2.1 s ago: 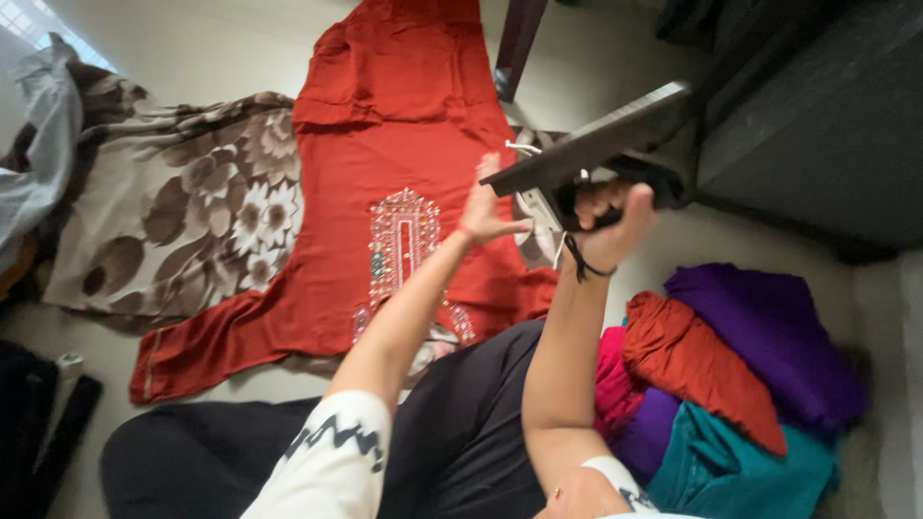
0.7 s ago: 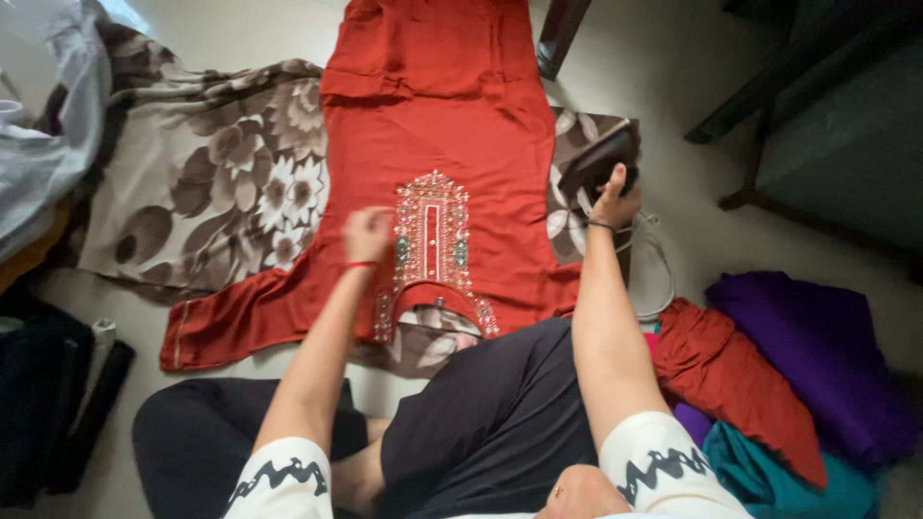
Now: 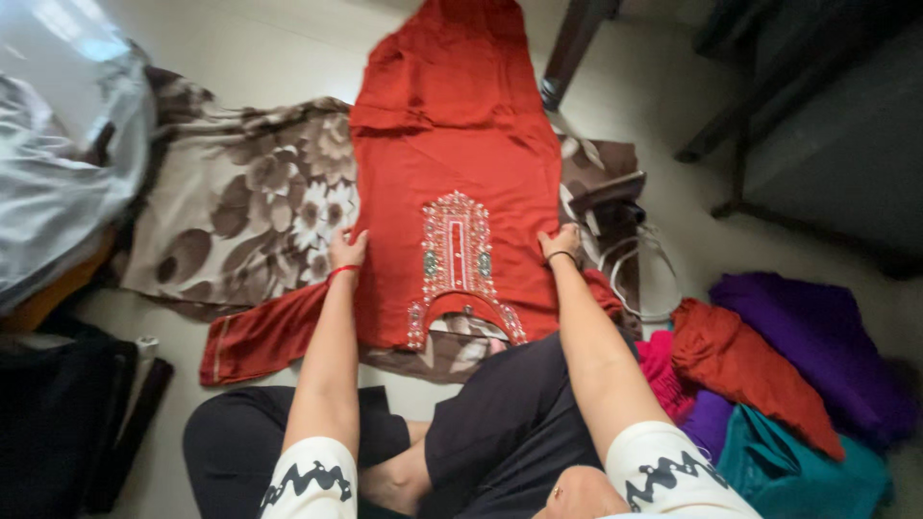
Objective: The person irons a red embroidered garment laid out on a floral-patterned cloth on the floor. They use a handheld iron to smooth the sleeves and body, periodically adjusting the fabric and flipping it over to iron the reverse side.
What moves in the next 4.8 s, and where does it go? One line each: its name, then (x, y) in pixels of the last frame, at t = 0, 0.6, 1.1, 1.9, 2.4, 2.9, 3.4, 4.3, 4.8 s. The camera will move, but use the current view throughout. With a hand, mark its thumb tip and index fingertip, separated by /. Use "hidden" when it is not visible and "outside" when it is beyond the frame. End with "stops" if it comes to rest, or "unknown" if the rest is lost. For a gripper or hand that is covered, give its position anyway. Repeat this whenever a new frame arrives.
red embroidered garment: (456, 180) (451, 200) (459, 242) (440, 216) (428, 259) (419, 248) (419, 248) (447, 278) (451, 278)
left hand: (368, 226)/(352, 222) (330, 250)/(332, 244) (363, 338)/(363, 330) (363, 149)/(331, 147) (364, 265)/(359, 258) (383, 186)/(386, 168) (376, 139)/(361, 118) (440, 274)/(436, 272) (469, 268)/(455, 260)
right hand: (539, 232)/(564, 224) (570, 269)/(564, 264) (580, 335)/(574, 334) (499, 131)/(524, 122) (480, 207)/(472, 202) (454, 178)/(452, 169) (443, 143)/(458, 119) (486, 237)/(487, 232) (481, 235)/(478, 230)

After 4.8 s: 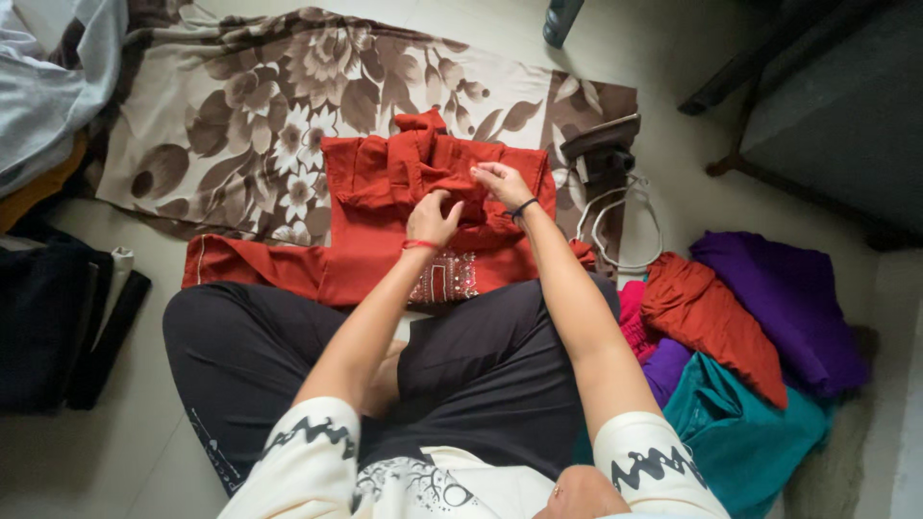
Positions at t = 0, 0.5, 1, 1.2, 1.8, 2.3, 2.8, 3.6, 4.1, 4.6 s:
red embroidered garment: (437, 209) (443, 220) (437, 211) (440, 209) (440, 213) (438, 214) (442, 211) (435, 201) (441, 242) (440, 99)
left hand: (460, 206)/(447, 196) (449, 202)/(445, 200) (441, 216)/(448, 203) (446, 229)/(453, 220) (458, 188)/(457, 170) (460, 192)/(455, 184) (420, 210)/(400, 203) (258, 166)/(261, 162) (330, 354)/(325, 348) outside
right hand: (478, 175)/(476, 169) (470, 181)/(468, 174) (474, 181)/(469, 171) (473, 188)/(466, 176) (474, 189)/(463, 179) (466, 184)/(464, 175) (513, 145)/(518, 141) (610, 115)/(614, 113) (531, 271)/(533, 270) outside

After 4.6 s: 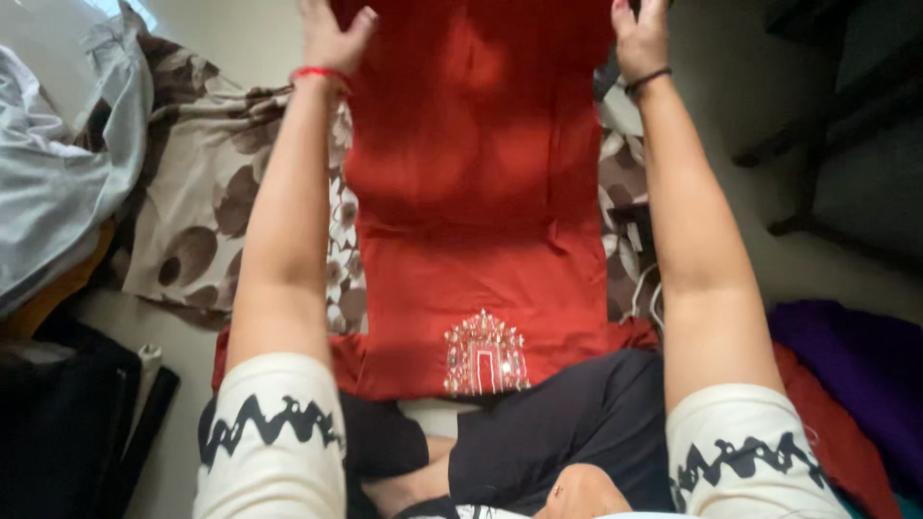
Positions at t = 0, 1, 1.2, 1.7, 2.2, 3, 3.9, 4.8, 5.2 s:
black clothes iron: (635, 228) (635, 228) (635, 228) (635, 228) (635, 228) (635, 228) (635, 228) (651, 190) (557, 261)
red embroidered garment: (479, 195) (468, 212) (455, 205) (477, 222) (458, 226) (455, 231) (459, 212) (455, 206) (455, 206)
left hand: (369, 7)/outside (361, 280)/(352, 284) (349, 299)/(336, 296) (366, 236)/(349, 240) (336, 239)/(334, 230) (333, 226)/(324, 227) (504, 324)/(520, 312) (529, 343)/(543, 320) (504, 311)/(505, 303)
right hand: (616, 12)/outside (588, 287)/(595, 282) (574, 287)/(586, 289) (584, 252)/(602, 241) (568, 246)/(581, 239) (580, 234)/(590, 231) (579, 270)/(596, 268) (630, 187)/(657, 190) (547, 235)/(565, 233)

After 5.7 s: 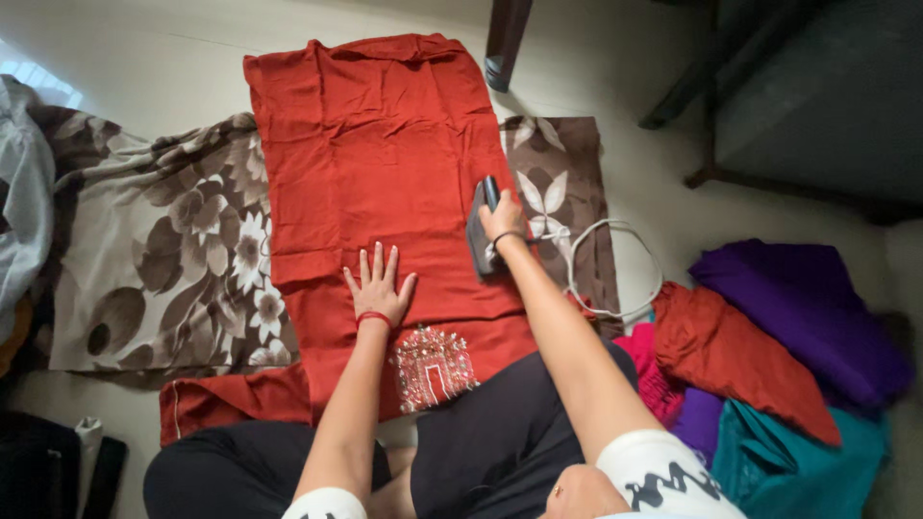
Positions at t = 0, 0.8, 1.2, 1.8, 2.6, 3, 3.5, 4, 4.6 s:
black clothes iron: (485, 226) (508, 223) (505, 241) (484, 184) (458, 199) (453, 175) (460, 263) (425, 199) (425, 241)
left hand: (415, 278)/(393, 247) (416, 276)/(384, 247) (392, 274)/(363, 250) (389, 279)/(359, 255) (368, 296)/(342, 266) (367, 295)/(343, 264) (300, 312)/(279, 301) (316, 310)/(309, 314) (314, 319)/(305, 324)
right hand: (483, 208)/(501, 201) (507, 204)/(516, 190) (503, 219)/(515, 211) (481, 162)/(494, 157) (457, 175)/(471, 173) (453, 149)/(466, 147) (457, 240)/(468, 236) (424, 173)/(438, 173) (425, 218)/(436, 214)

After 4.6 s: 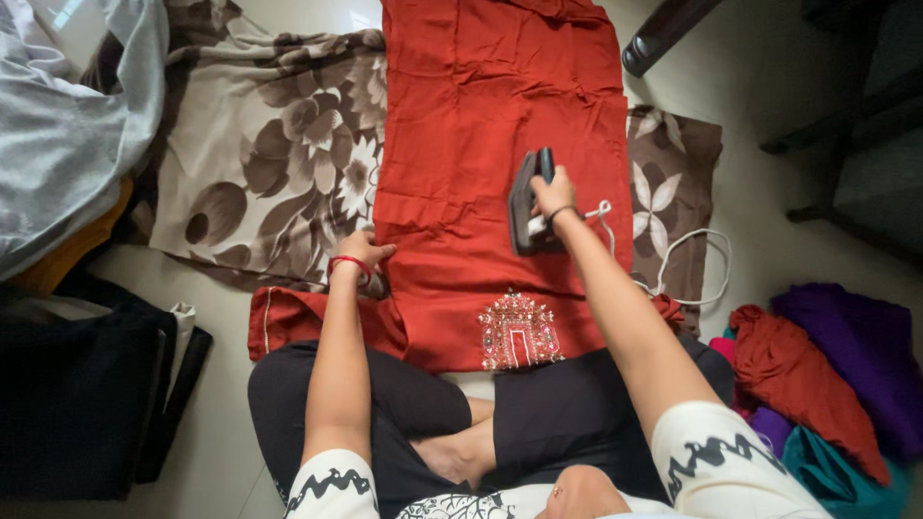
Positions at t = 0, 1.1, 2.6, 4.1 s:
black clothes iron: (532, 203) (503, 189) (453, 220) (415, 152)
left hand: (394, 248)/(381, 250) (384, 233)/(369, 234) (381, 236)/(368, 225) (344, 197)/(326, 182)
right hand: (535, 178)/(544, 177) (509, 143)/(508, 162) (459, 171)/(459, 193) (423, 95)/(421, 118)

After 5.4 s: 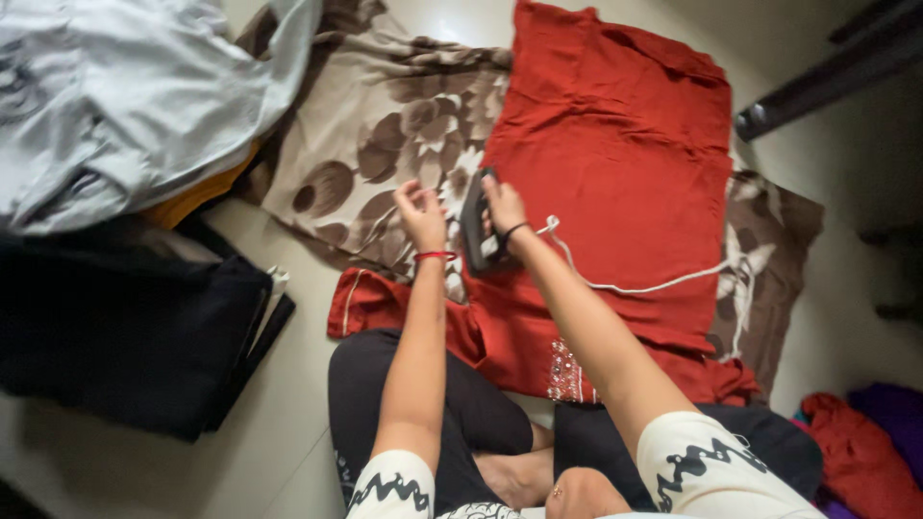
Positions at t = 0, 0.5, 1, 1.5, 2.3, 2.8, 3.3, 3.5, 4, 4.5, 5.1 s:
black clothes iron: (482, 222) (494, 205) (571, 236) (681, 275) (598, 290) (541, 215) (675, 213) (703, 240) (694, 247) (708, 212) (709, 283)
left hand: (428, 189)/(414, 182) (444, 202)/(434, 189) (510, 267)/(503, 233) (493, 282)/(481, 245) (487, 288)/(486, 285) (486, 296)/(487, 295) (496, 280)/(491, 277) (552, 265)/(547, 243) (589, 264)/(585, 229) (587, 262)/(585, 227) (579, 260)/(579, 223)
right hand: (489, 179)/(486, 200) (500, 160)/(499, 182) (584, 191)/(581, 211) (700, 234)/(696, 248) (581, 284)/(594, 271) (520, 197)/(541, 201) (686, 178)/(696, 199) (722, 195)/(732, 216) (717, 204)/(706, 234) (725, 167)/(721, 196) (732, 247)/(725, 264)

